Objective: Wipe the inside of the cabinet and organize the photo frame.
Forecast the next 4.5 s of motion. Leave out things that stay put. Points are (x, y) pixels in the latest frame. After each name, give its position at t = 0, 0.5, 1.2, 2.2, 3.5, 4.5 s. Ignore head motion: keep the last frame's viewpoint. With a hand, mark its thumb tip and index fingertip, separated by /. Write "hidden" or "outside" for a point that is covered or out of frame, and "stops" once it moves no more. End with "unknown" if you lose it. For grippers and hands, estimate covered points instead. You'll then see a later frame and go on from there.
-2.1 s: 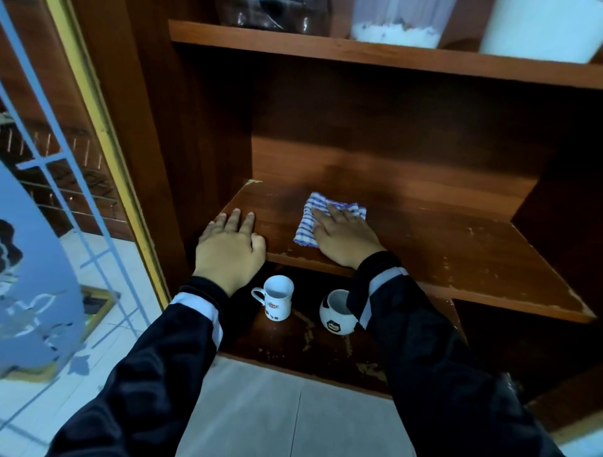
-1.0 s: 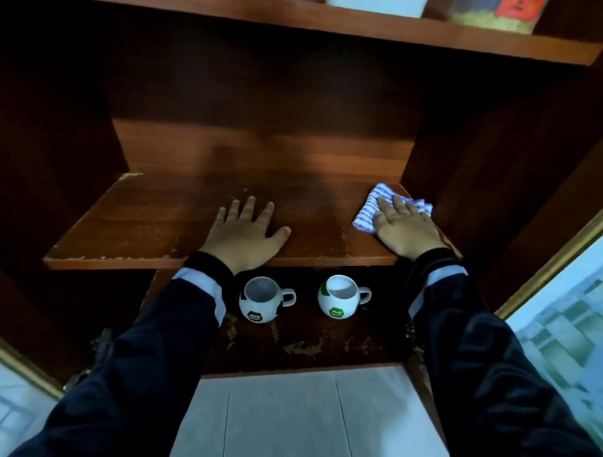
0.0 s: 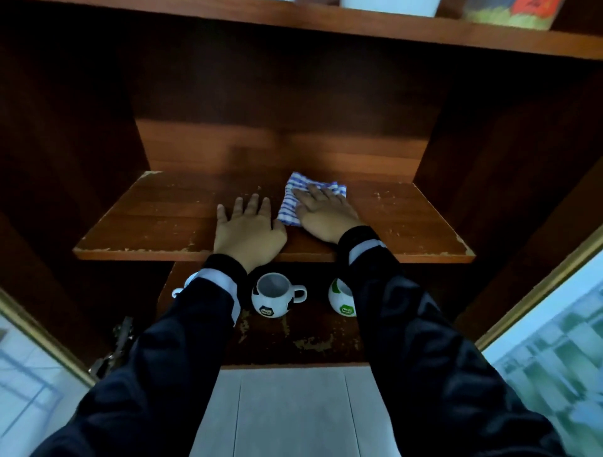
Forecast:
blue and white checked cloth: (311, 200) (349, 206) (334, 243) (269, 382) outside outside
left hand: (277, 217)/(264, 196) (278, 217)/(275, 197) (269, 245)/(268, 228) (213, 427)/(205, 393) outside outside
right hand: (298, 203)/(296, 187) (332, 208)/(344, 194) (332, 278)/(321, 231) (278, 407)/(270, 372) outside outside

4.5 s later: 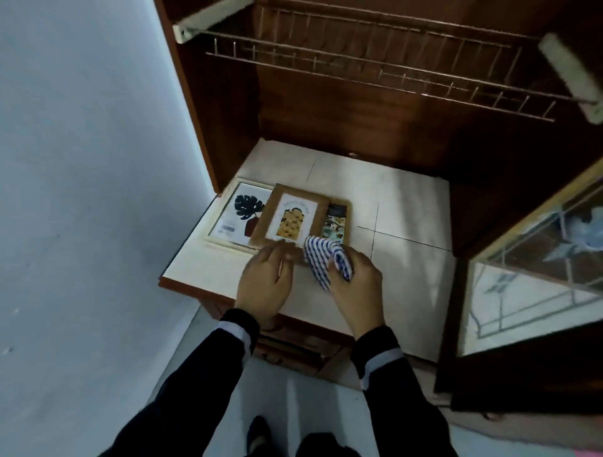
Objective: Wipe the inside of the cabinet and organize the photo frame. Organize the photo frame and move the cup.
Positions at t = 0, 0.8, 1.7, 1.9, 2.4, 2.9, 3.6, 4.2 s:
blue and white checked cloth: (327, 260) (416, 228) (383, 244) stops
white photo frame with leaf picture: (242, 216) (242, 216) (242, 216) (242, 216) (242, 216) (246, 215) (234, 228) (225, 246)
brown photo frame with yellow picture: (290, 221) (290, 221) (290, 221) (290, 221) (290, 221) (293, 224) (296, 237) (301, 248)
left hand: (288, 255)/(290, 248) (346, 232)/(344, 218) (345, 235)/(344, 218) (324, 231)/(323, 212) (259, 222)/(264, 206) (245, 232)/(253, 214) (231, 256)/(245, 235) (227, 297)/(233, 256)
right hand: (333, 264)/(333, 248) (428, 225)/(430, 220) (364, 261)/(383, 227) (345, 246)/(364, 220) (269, 255)/(287, 218) (265, 252)/(281, 225) (274, 267)/(286, 241) (275, 280)/(289, 252)

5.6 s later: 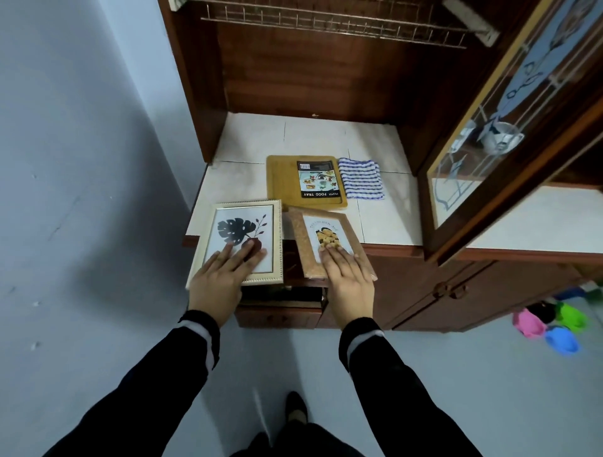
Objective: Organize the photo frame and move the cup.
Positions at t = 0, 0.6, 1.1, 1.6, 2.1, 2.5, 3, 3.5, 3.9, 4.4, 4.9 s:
white photo frame with leaf picture: (239, 242) (295, 286) (408, 335) (561, 312) (602, 204) (602, 114) (555, 68) (518, 64) (528, 55) (532, 46) (523, 43)
brown photo frame with yellow picture: (329, 243) (396, 321) (528, 405) outside outside outside outside outside (585, 59) (593, 54) (589, 55)
left hand: (223, 286)/(257, 250) (261, 338)/(310, 311) (361, 382)/(427, 368) (519, 359)/(595, 346) (571, 252)/outside (593, 153)/outside (553, 106)/(592, 77) (520, 98)/(555, 73) (543, 83)/(568, 56) (584, 55)/(560, 43) (570, 54)/(546, 46)
right hand: (338, 268)/(325, 248) (401, 360)/(394, 331) (533, 450)/(524, 413) outside outside outside outside outside (592, 91)/(588, 73) outside/(583, 55) (595, 65)/(578, 60)

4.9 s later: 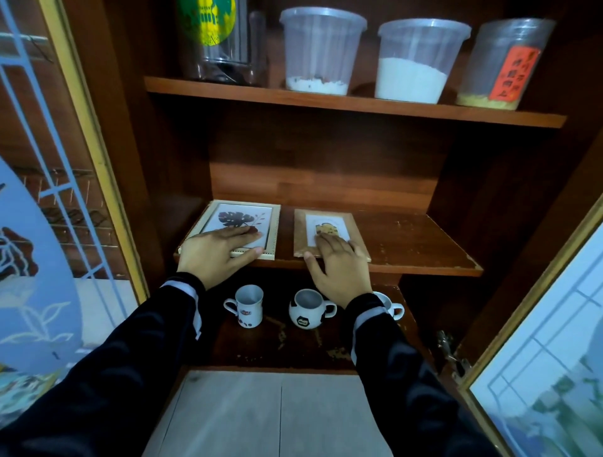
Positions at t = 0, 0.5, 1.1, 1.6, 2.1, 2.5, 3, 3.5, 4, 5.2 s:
left hand: (260, 246)/(262, 229) (260, 246)/(260, 230) (256, 245)/(252, 236) (257, 247)/(252, 239) (250, 286)/(246, 253) (247, 325)/(245, 298) (231, 415)/(234, 383) outside outside outside
right hand: (308, 252)/(316, 238) (311, 252)/(319, 240) (311, 251)/(319, 238) (311, 252)/(320, 236) (306, 275)/(322, 246) (289, 324)/(305, 293) (271, 417)/(287, 374) outside outside outside

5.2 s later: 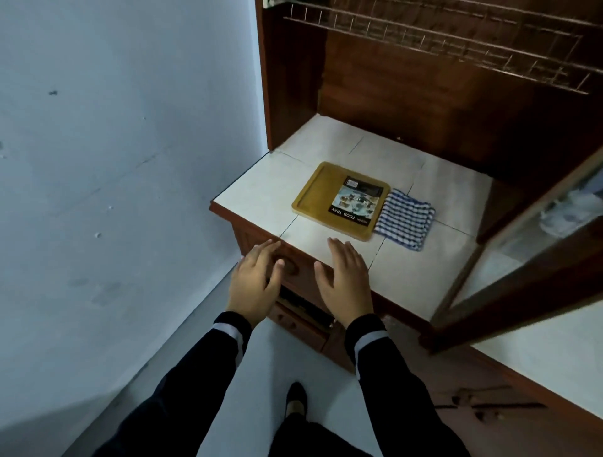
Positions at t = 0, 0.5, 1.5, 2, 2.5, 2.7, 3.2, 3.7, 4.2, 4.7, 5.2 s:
yellow food tray with label: (341, 200) (341, 200) (352, 192) (348, 195) (336, 207) (330, 214) (329, 248) (317, 321) (349, 415) outside outside
left hand: (279, 260)/(278, 246) (298, 203)/(295, 196) (299, 187)/(308, 181) (291, 184)/(300, 178) (271, 191)/(284, 190) (268, 196)/(280, 195) (267, 222)/(279, 217) (260, 273)/(276, 268) (306, 330)/(329, 321) outside outside
right hand: (319, 263)/(331, 240) (327, 219)/(339, 202) (322, 209)/(340, 198) (323, 212)/(335, 198) (322, 222)/(322, 205) (320, 230)/(318, 211) (313, 272)/(314, 246) (296, 353)/(299, 326) (312, 439)/(327, 418) outside outside

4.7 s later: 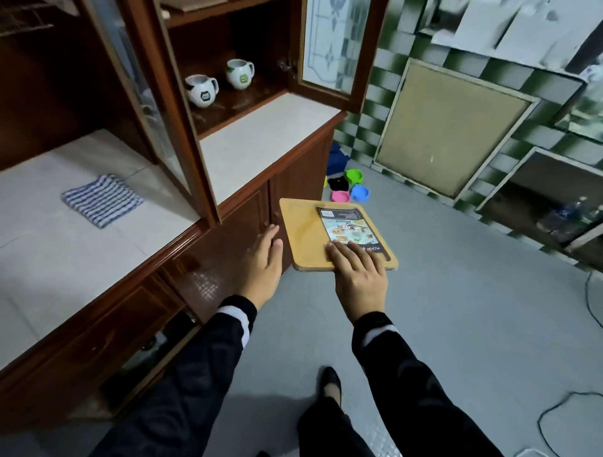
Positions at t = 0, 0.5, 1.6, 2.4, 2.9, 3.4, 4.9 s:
yellow food tray with label: (336, 234) (371, 141) outside outside outside stops
left hand: (277, 239)/(279, 226) (324, 139)/(321, 130) outside outside outside stops
right hand: (344, 256)/(334, 242) (377, 161)/(370, 149) (302, 2)/outside (266, 0)/outside outside outside outside

